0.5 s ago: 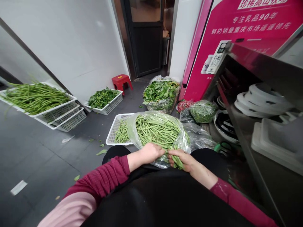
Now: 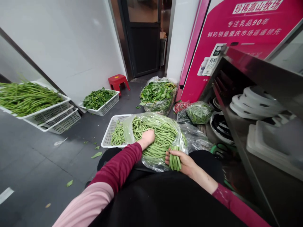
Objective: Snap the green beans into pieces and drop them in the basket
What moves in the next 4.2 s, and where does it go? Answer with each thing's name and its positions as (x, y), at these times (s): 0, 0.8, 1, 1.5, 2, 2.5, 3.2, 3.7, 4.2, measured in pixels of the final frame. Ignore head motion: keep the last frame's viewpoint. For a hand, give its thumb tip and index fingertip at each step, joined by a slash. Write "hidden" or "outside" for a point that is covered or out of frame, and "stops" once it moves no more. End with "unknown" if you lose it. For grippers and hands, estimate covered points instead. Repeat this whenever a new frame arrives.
bunch of green bean pieces: (175, 160) (172, 158) (179, 160) (176, 161) (176, 161) (132, 128) hidden hidden hidden
long green bean: hidden hidden hidden hidden hidden hidden hidden (165, 141) (172, 138)
left hand: (154, 134)/(153, 134) (156, 145)/(155, 150) (159, 141)/(160, 140) (164, 153)/(162, 151) (158, 145)/(160, 151) (152, 153)/(150, 153) (144, 131)/(145, 131) (157, 152)/(155, 149) (152, 147)/(153, 148)
right hand: (169, 152)/(169, 151) (169, 150)/(167, 148) (175, 150)/(171, 150) (171, 152)/(170, 155) (172, 156)/(170, 157) (125, 122)/(126, 122) (164, 145)/(163, 147) (162, 138)/(161, 144) (174, 132)/(172, 136)

